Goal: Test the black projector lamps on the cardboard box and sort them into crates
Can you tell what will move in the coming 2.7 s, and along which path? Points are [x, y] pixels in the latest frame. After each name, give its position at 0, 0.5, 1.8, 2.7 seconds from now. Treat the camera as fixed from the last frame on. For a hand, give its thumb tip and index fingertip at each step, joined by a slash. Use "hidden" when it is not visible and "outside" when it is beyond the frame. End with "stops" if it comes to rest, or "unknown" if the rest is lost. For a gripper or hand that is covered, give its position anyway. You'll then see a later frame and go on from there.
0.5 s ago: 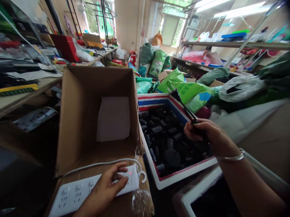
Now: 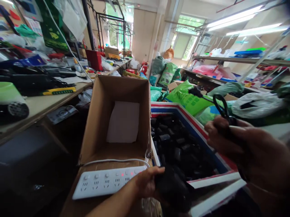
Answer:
black projector lamp with cord: [173, 188] [173, 178] [147, 175] [133, 169]
left hand: [165, 169]/[170, 176] [171, 182]/[164, 166] [136, 181]/[137, 166] [120, 179]/[119, 165]
right hand: [222, 121]/[214, 131] [195, 182]/[191, 166] [148, 178]/[155, 168] [154, 155]/[155, 160]

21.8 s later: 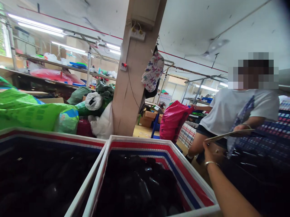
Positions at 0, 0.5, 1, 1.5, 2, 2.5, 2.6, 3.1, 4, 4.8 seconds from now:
black and beige pen: hidden hidden [102, 196] outside outside hidden outside hidden outside outside

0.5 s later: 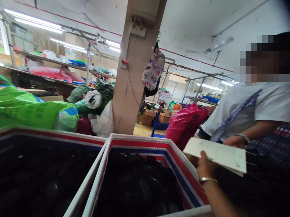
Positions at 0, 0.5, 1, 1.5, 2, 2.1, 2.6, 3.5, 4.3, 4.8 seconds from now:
black and beige pen: hidden [103, 194] outside outside outside outside outside outside outside outside

